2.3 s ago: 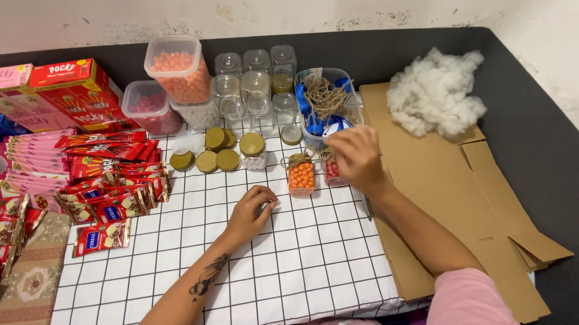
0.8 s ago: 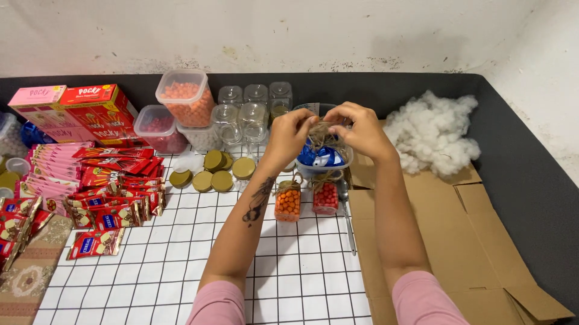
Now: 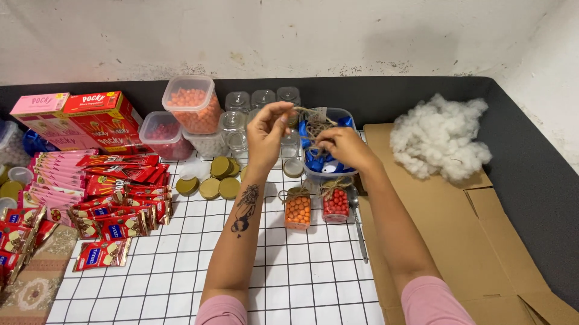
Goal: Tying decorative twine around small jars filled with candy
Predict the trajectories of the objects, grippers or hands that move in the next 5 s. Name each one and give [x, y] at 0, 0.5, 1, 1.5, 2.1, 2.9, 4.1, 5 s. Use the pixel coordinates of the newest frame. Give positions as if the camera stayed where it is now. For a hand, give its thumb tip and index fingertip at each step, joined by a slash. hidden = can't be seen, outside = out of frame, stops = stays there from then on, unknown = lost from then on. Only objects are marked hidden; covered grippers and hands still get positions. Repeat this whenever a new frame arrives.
small jar of white candy: [253, 181] [253, 181] [253, 181] [253, 182] [253, 182] [252, 208] [252, 238] [256, 238]
single piece of twine: [305, 111] [234, 87] [267, 109] [305, 140] [318, 143] [257, 186] [262, 223] [229, 223]
tangled bundle of twine: [317, 128] [329, 134] [329, 137] [327, 138] [323, 141] stops
left hand: [287, 114]/[291, 104] [216, 104]/[214, 98] [259, 114]/[264, 108] [294, 148]/[301, 142] [262, 191]/[258, 163] [227, 193]/[238, 186] [250, 226]/[240, 237] [201, 212]/[202, 218]
right hand: [320, 145]/[316, 143] [346, 140]/[344, 137] [344, 131]/[337, 118] [310, 135]/[309, 136] [332, 128]/[344, 145] [278, 187]/[277, 184] [267, 242]/[273, 227] [254, 254]/[256, 227]

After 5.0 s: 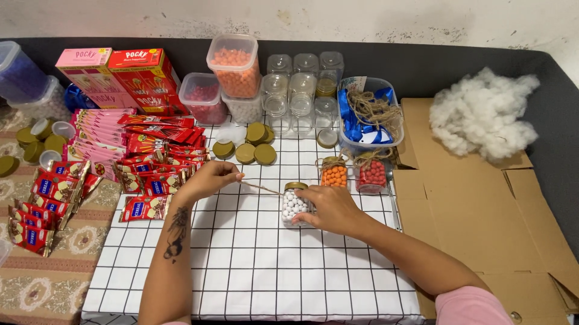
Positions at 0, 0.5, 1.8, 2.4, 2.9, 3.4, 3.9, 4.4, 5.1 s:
small jar of white candy: [295, 205] [294, 205] [322, 227] stops
single piece of twine: [268, 190] [269, 192] [306, 211] [302, 206] [303, 206] [310, 198] [330, 194] [326, 186] [323, 190]
left hand: [239, 178]/[240, 184] [230, 166]/[238, 161] [254, 176]/[260, 174] [300, 152]/[291, 172] [290, 138]/[291, 164] [312, 164]/[320, 158] [341, 185]/[345, 169] [335, 169]/[334, 165] [325, 162]/[338, 164]
right hand: [293, 220]/[295, 195] [318, 199]/[310, 188] [354, 211]/[344, 201] [366, 168]/[360, 169] [381, 165]/[366, 170] [350, 162]/[337, 163] [338, 169]/[334, 170] [346, 165]/[347, 165] [334, 160]/[319, 150]

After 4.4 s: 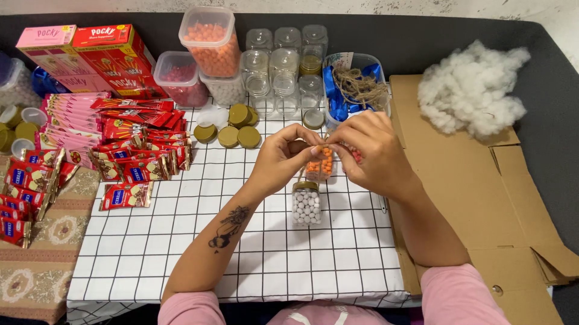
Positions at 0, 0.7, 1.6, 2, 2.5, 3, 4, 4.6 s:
single piece of twine: [309, 166] [306, 170] [302, 189] stops
left hand: [319, 148]/[318, 144] [308, 141]/[321, 143] [238, 192]/[238, 192] [242, 179]/[238, 176] [252, 179]/[254, 185] [252, 172]/[251, 166] [296, 196]/[296, 191] [292, 190]/[290, 194]
right hand: [328, 143]/[330, 143] [318, 138]/[302, 128] [369, 183]/[364, 181] [360, 188]/[362, 187] [359, 184]/[367, 190] [356, 189]/[353, 181] [313, 199]/[311, 180] [318, 189]/[318, 191]

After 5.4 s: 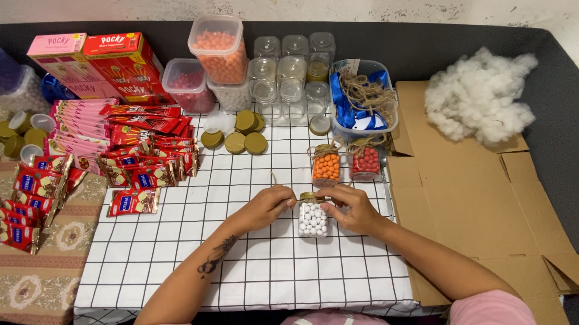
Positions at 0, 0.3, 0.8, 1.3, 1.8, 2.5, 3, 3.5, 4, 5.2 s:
small jar of white candy: [312, 217] [311, 218] [312, 216] [304, 224] [305, 228] [309, 221] [307, 221] [306, 219] [310, 217] [312, 215]
left hand: [293, 199]/[289, 209] [294, 190]/[297, 203] [304, 186]/[307, 195] [309, 195]/[318, 193] [313, 207]/[310, 209] [306, 197]/[310, 197] [302, 195]/[305, 201] [305, 202]/[299, 201] [304, 203]/[300, 199] [301, 198]/[299, 204]
right hand: [321, 203]/[314, 194] [316, 204]/[310, 196] [320, 195]/[316, 193] [317, 203]/[317, 205] [304, 202]/[302, 203] [312, 197]/[303, 191] [307, 197]/[308, 197] [312, 200]/[310, 200] [311, 196]/[303, 190] [317, 193]/[304, 181]

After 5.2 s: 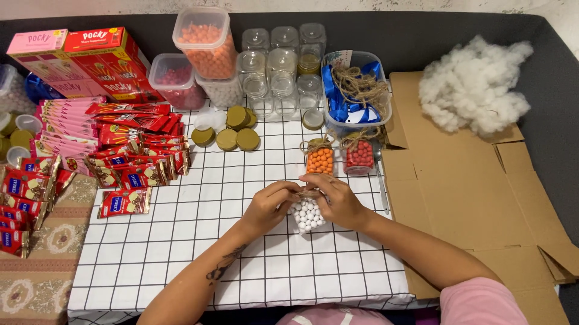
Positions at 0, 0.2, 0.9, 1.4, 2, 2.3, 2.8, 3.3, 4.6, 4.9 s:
left hand: [297, 195]/[294, 201] [293, 196]/[290, 199] [289, 196]/[283, 196] [285, 193]/[281, 190] [289, 197]/[287, 193] [286, 193]/[283, 188] [287, 195]/[288, 194] [287, 198]/[282, 201] [298, 204]/[296, 196] [297, 200]/[301, 194]
right hand: [313, 190]/[299, 177] [319, 192]/[309, 175] [322, 185]/[323, 189] [322, 188]/[327, 187] [302, 196]/[296, 186] [313, 193]/[303, 194] [325, 186]/[321, 184] [325, 186]/[324, 189] [315, 196]/[311, 182] [320, 186]/[319, 188]

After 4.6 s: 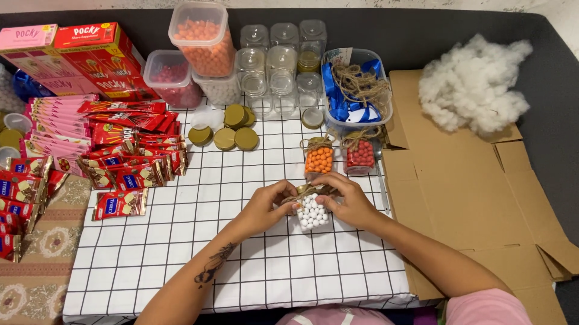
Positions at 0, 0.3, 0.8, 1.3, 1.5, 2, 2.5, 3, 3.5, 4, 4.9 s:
small jar of white candy: [311, 209] [314, 207] [314, 208] [315, 209] [315, 209] [307, 206] [299, 209] [277, 171] [276, 168] [257, 159] [256, 157]
small jar of orange candy: [318, 159] [318, 159] [318, 159] [318, 159] [318, 159] [318, 159] [318, 159] [318, 159] [304, 165] [280, 159] [280, 159]
small jar of red candy: [360, 154] [360, 154] [360, 154] [360, 154] [360, 154] [360, 154] [360, 154] [360, 154] [360, 154] [360, 154] [306, 157]
single piece of twine: [306, 192] [307, 192] [307, 193] [308, 195] [309, 194] [306, 191] [297, 190] [276, 155] [277, 152] [257, 141] [257, 141]
left hand: [298, 205]/[297, 197] [297, 200]/[301, 195] [298, 202]/[301, 193] [294, 203]/[295, 203] [292, 201]/[295, 205] [289, 193]/[288, 193] [284, 185]/[290, 183] [266, 170]/[263, 151] [277, 187]/[262, 142] [260, 176]/[257, 145] [269, 182]/[273, 156]
right hand: [316, 197]/[312, 182] [321, 187]/[319, 188] [321, 189]/[321, 189] [324, 183]/[323, 183] [328, 181]/[325, 183] [327, 184]/[328, 168] [302, 238]/[303, 210] [278, 192]/[277, 168] [319, 182]/[299, 166] [308, 171]/[292, 156] [325, 169]/[311, 155]

